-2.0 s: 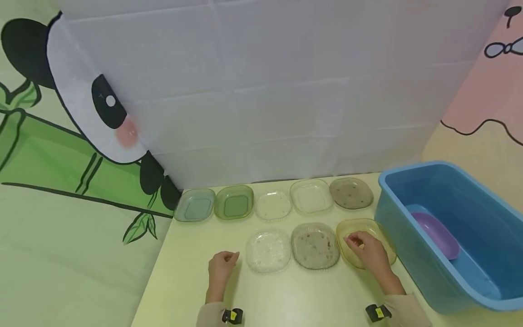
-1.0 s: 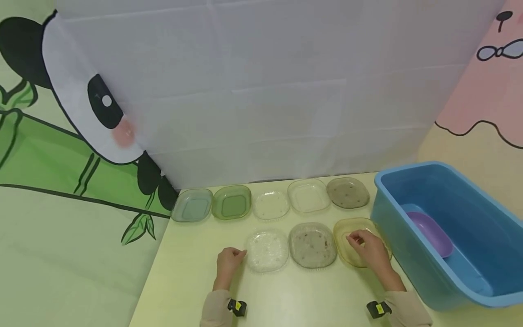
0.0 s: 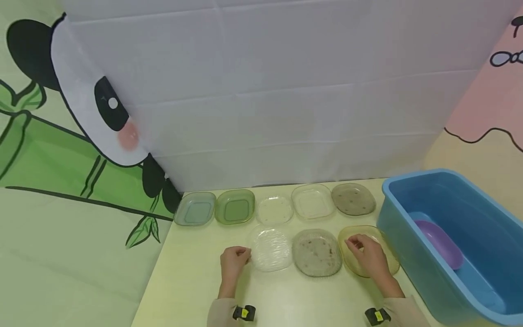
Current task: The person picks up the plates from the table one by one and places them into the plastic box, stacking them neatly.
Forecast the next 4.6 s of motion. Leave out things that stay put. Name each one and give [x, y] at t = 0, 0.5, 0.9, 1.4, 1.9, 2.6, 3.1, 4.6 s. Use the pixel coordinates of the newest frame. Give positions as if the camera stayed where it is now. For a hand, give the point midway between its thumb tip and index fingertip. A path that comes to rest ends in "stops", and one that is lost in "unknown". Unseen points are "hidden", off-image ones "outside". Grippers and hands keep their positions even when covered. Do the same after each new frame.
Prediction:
clear textured plate: [270, 249] [283, 243] [298, 245] [310, 251] [312, 255] [312, 255] [313, 251] [398, 197]
left hand: [243, 250] [255, 247] [269, 247] [279, 253] [282, 255] [283, 256] [281, 255] [259, 269]
right hand: [339, 241] [333, 238] [330, 237] [327, 249] [327, 253] [328, 254] [332, 249] [420, 199]

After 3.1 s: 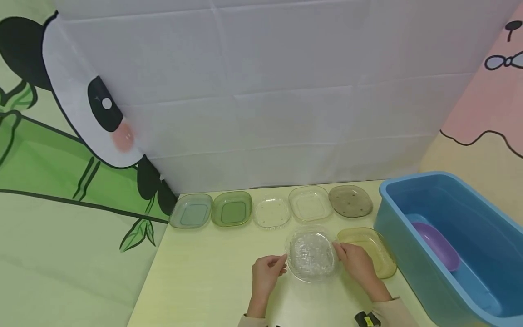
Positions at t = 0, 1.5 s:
clear textured plate: [311, 253] [396, 199]
left hand: [279, 257] [257, 272]
right hand: [330, 251] [419, 200]

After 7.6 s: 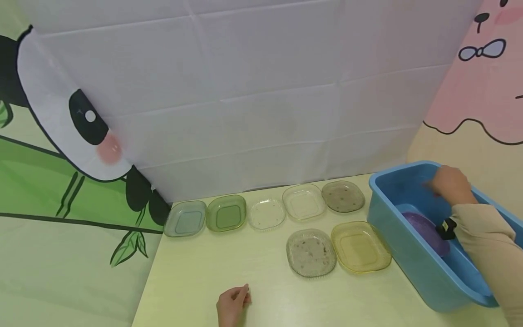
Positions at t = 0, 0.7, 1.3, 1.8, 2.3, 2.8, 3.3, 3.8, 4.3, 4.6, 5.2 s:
left hand: [241, 286] [242, 286] [240, 288] [239, 290] [238, 288] [239, 286] [245, 281] [261, 259] [281, 254] [283, 257] [282, 258]

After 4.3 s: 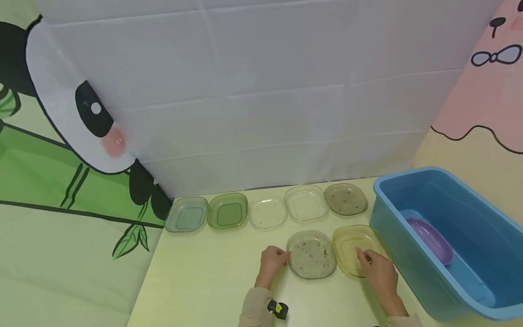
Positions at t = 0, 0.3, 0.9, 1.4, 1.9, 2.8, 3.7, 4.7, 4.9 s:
smoky gray speckled plate: [311, 254] [311, 255] [311, 255] [300, 249] [297, 234] [298, 238] [299, 246] stops
left hand: [282, 255] [283, 258] [283, 259] [271, 254] [264, 240] [264, 243] [266, 251] stops
right hand: [349, 252] [353, 253] [356, 255] [356, 257] [352, 256] [339, 248] [318, 249] stops

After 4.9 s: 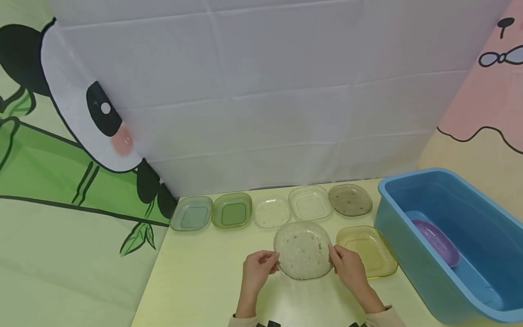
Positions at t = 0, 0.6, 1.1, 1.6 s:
smoky gray speckled plate: [303, 250] [315, 232] [333, 193] [362, 164]
right hand: [322, 253] [333, 236] [354, 201] [389, 171]

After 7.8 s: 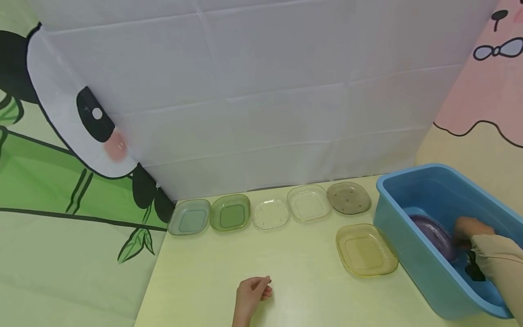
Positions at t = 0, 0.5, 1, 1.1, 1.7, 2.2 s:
left hand: [263, 278] [263, 278] [262, 276] [263, 276] [278, 265] [282, 268]

